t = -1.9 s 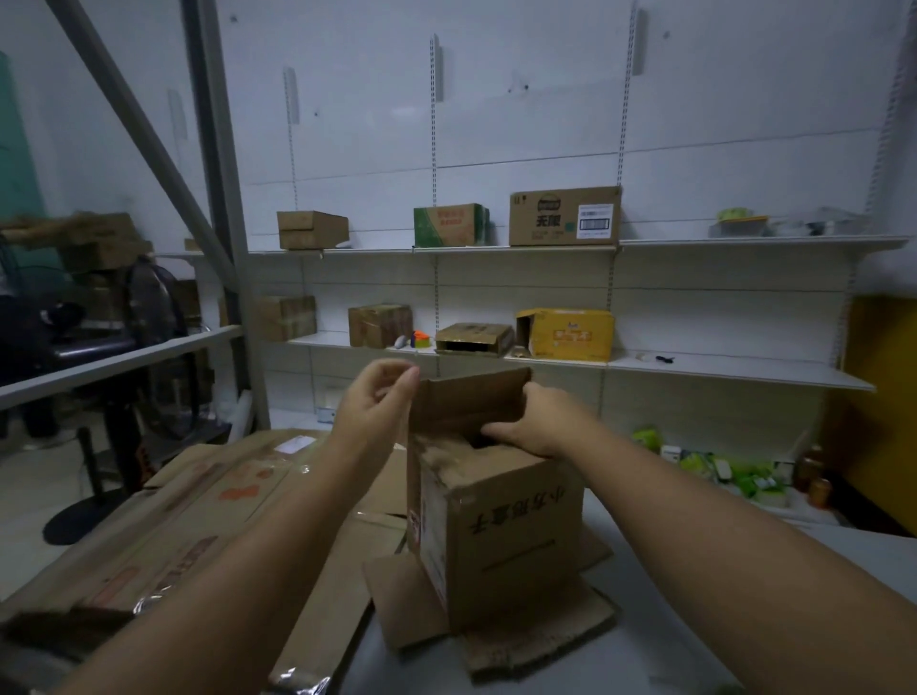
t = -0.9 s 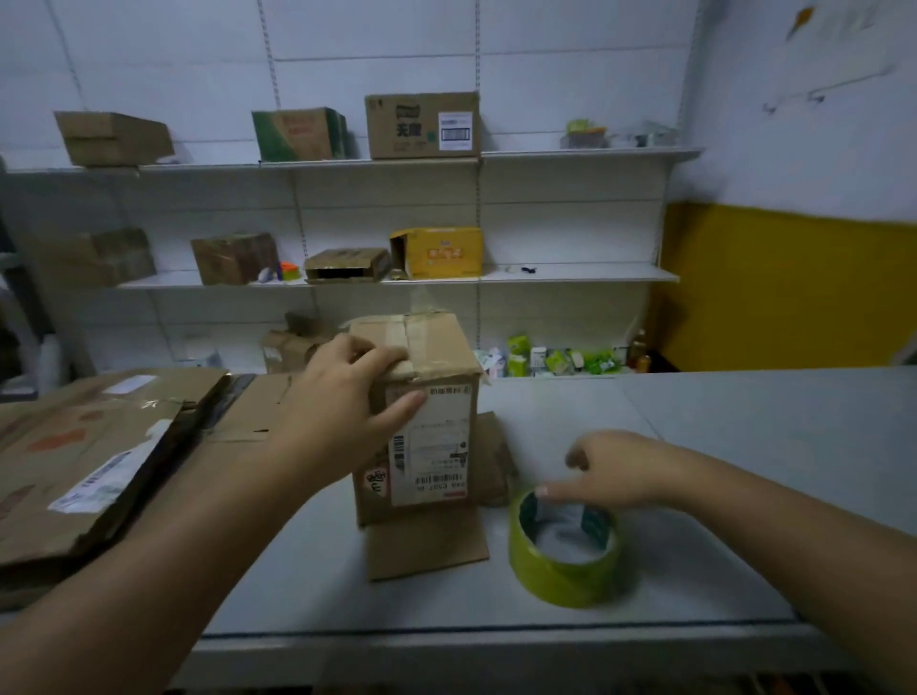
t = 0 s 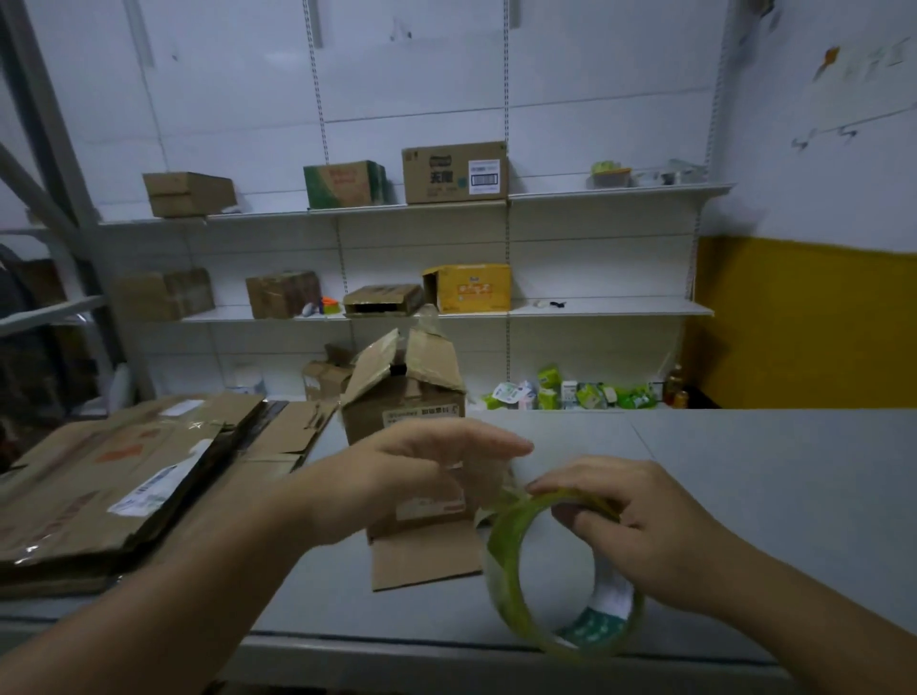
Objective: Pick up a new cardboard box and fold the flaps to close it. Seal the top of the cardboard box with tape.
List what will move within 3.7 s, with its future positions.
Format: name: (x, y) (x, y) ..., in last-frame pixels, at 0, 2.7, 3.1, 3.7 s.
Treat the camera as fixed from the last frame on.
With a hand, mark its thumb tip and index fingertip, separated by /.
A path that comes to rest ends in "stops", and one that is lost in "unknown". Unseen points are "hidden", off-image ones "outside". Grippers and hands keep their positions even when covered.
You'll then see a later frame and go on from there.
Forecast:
yellow-green roll of clear tape: (563, 573) (431, 524) stops

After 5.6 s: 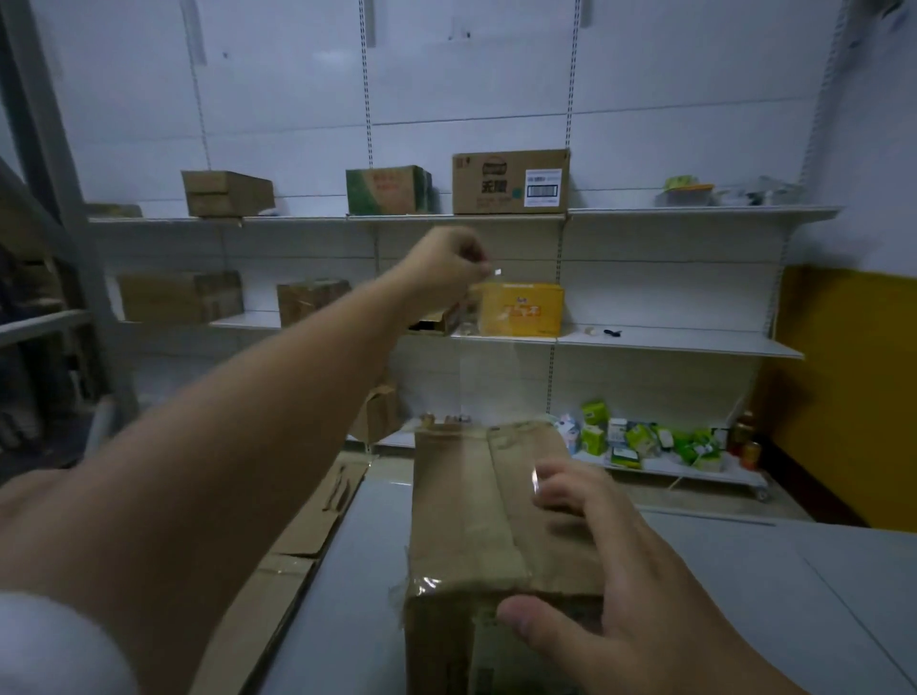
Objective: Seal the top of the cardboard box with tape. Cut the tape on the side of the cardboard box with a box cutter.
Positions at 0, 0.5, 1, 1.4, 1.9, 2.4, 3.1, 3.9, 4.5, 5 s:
small brown cardboard box with shipping label: (497, 580) (491, 592) (485, 603) (522, 644) outside stops
slim metal box cutter: outside outside outside outside outside (576, 634) (567, 522) (620, 675) (649, 653) (779, 602)

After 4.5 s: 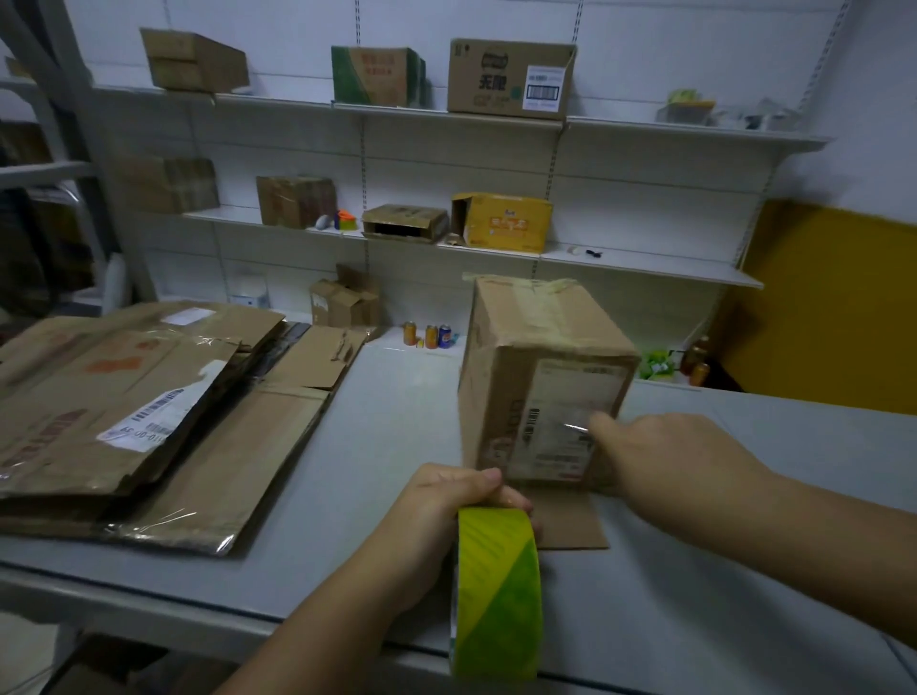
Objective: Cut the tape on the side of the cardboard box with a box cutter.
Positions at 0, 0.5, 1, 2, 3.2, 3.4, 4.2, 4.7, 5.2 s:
small brown cardboard box with shipping label: (542, 387) (542, 387) (565, 406) stops
yellow-green roll of clear tape: (496, 592) (490, 587) (469, 613) (661, 662) (671, 634) (668, 632) (758, 589) (723, 619) outside
slim metal box cutter: (587, 431) (687, 345) (588, 358) (880, 552) stops
left hand: (512, 474)/(528, 506) (502, 466)/(531, 506) (541, 522)/(549, 533) (690, 532)/(698, 532) (683, 507)/(682, 503) (692, 499)/(694, 509) (486, 481)/(497, 474) (490, 488)/(493, 473) (473, 316)/(501, 310)
right hand: (600, 444)/(582, 424) (616, 375)/(624, 327) (529, 398)/(565, 327) (646, 535)/(631, 508) (709, 519)/(701, 463) (626, 601)/(609, 533) (791, 596)/(812, 577) (653, 637)/(593, 488) (900, 530)/(818, 524)

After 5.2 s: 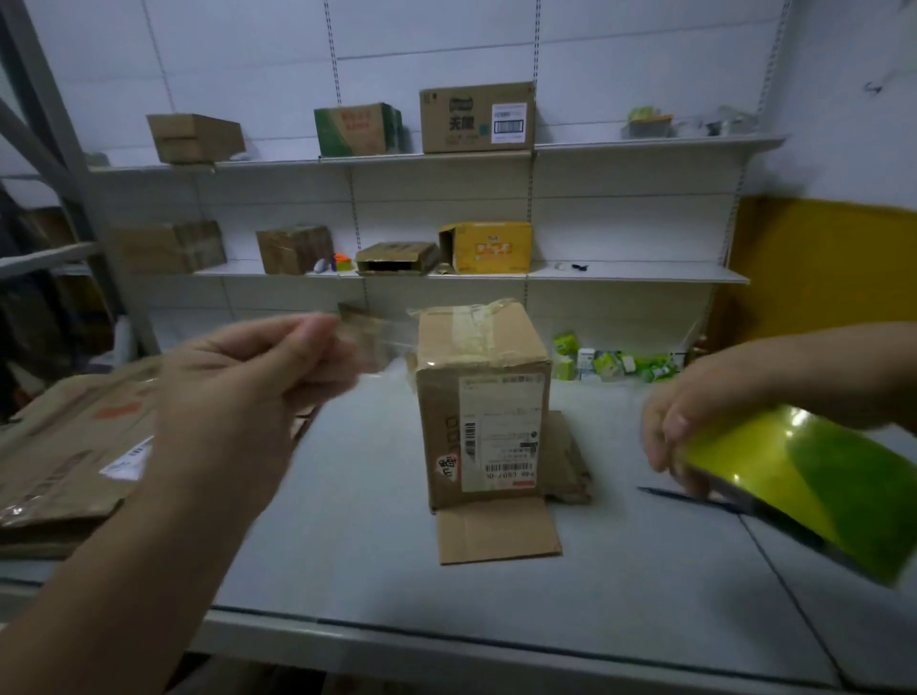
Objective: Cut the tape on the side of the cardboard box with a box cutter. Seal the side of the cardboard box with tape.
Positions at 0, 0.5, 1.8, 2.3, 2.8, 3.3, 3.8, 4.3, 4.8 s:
small brown cardboard box with shipping label: (481, 408) (481, 408) (433, 415) (432, 424) (443, 425) (443, 414) (437, 402) (490, 395) (465, 381)
yellow-green roll of clear tape: (802, 487) (717, 380) (680, 483) (657, 555) (571, 548) stops
slim metal box cutter: (702, 500) (702, 500) (702, 500) (704, 499) (705, 498) (699, 443) (434, 305) (498, 309) (472, 373)
left hand: (335, 337)/(361, 330) (382, 354)/(395, 356) (454, 402)/(445, 380) (437, 384)/(450, 345) (468, 401)/(455, 380) (429, 424)/(409, 414) (525, 479)/(506, 449) (469, 412)/(482, 410) (470, 421)/(485, 427)
right hand: (681, 470)/(653, 478) (592, 353)/(556, 350) (582, 366)/(590, 436) (630, 515)/(671, 532) (682, 495)/(697, 488) (698, 464)/(709, 465) (443, 322)/(446, 332) (495, 307)/(490, 323) (488, 387)/(492, 393)

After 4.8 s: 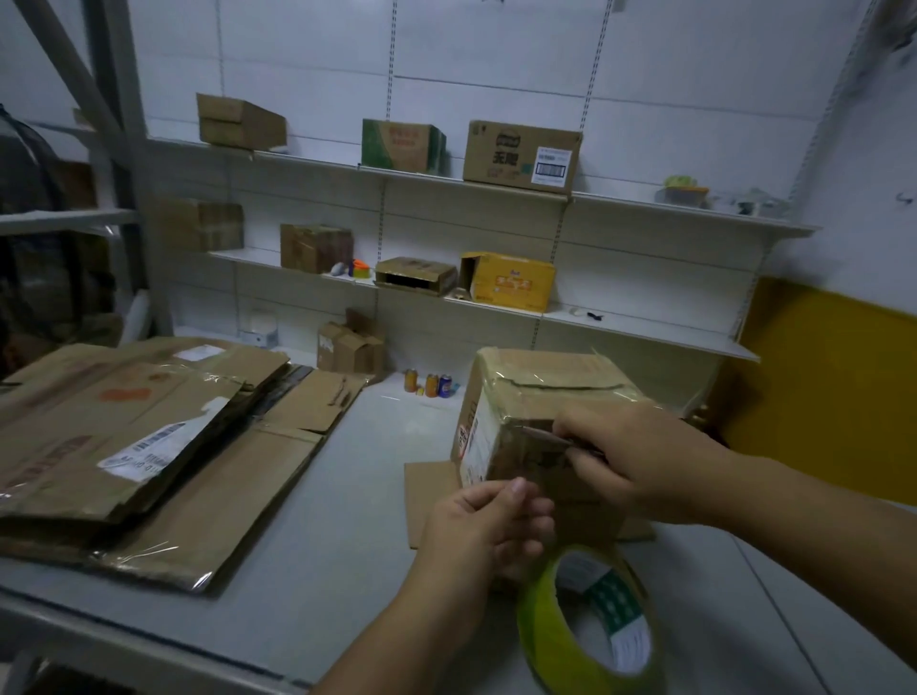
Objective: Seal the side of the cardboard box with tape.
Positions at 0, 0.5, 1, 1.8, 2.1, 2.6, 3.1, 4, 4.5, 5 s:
small brown cardboard box with shipping label: (545, 444) (545, 444) (545, 444) (516, 442) (517, 443) (521, 441) (525, 440) (554, 450) (547, 454) (547, 454)
slim metal box cutter: (556, 438) (543, 445) (532, 455) (497, 396) (485, 416) (475, 364) (460, 346) (613, 484) (700, 563) (754, 600)
left hand: (525, 482)/(540, 491) (521, 490)/(535, 497) (524, 491)/(537, 492) (523, 526)/(536, 536) (531, 536)/(542, 546) (534, 542)/(543, 553) (541, 549)/(551, 561) (563, 574)/(576, 589) (549, 553)/(567, 556) (487, 527)/(504, 521)
right hand: (557, 451)/(556, 457) (551, 446)/(553, 455) (534, 469)/(548, 468) (470, 415)/(464, 381) (474, 412)/(476, 395) (483, 378)/(460, 343) (456, 351)/(457, 351) (585, 390)/(613, 423) (714, 574)/(703, 568) outside/(614, 694)

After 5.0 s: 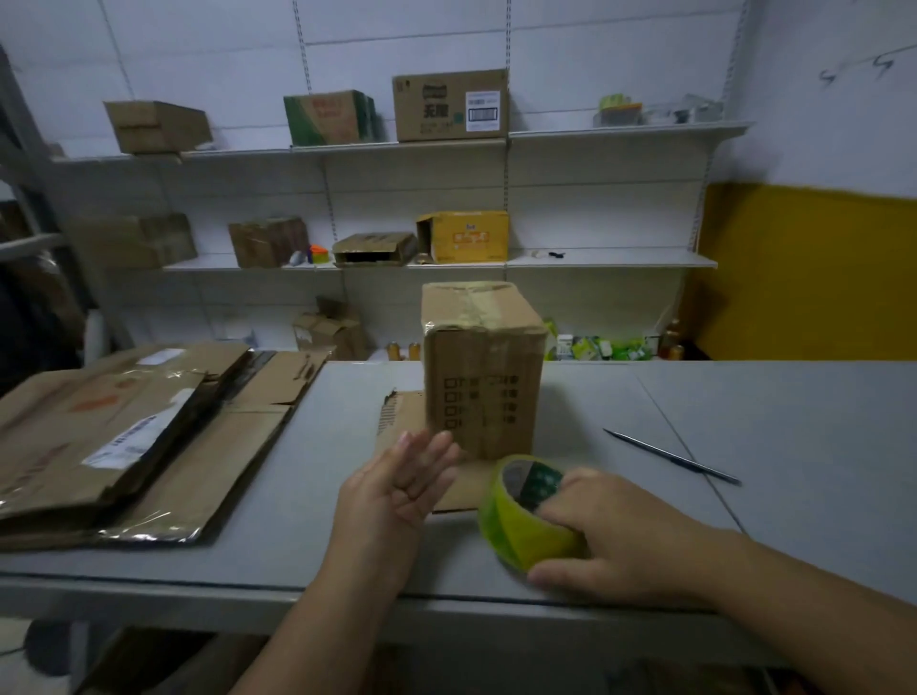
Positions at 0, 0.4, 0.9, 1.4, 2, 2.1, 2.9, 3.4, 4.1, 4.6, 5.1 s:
small brown cardboard box with shipping label: (483, 375) (483, 375) (483, 375) (483, 375) (483, 375) (483, 375) (483, 375) (483, 375) (483, 375) (479, 374) (445, 411)
yellow-green roll of clear tape: (533, 516) (593, 520) (599, 531) (646, 539) (689, 463) (719, 431) (686, 339) (613, 354) (630, 365) (678, 368) (632, 419)
left hand: (418, 435)/(438, 430) (444, 483)/(450, 463) (521, 458)/(533, 403) (537, 471)/(552, 449) (471, 423)/(454, 431) (453, 406)/(435, 414) (393, 337)/(386, 339) (412, 339)/(417, 349) (424, 285)/(437, 282) (473, 334)/(479, 325) (504, 329)/(498, 323)
right hand: (520, 576)/(543, 541) (581, 576)/(599, 541) (579, 596)/(609, 564) (664, 599)/(659, 565) (705, 496)/(716, 464) (709, 450)/(706, 420) (640, 314)/(658, 325) (567, 338)/(583, 339) (579, 348)/(597, 349) (618, 337)/(647, 352) (566, 384)/(605, 395)

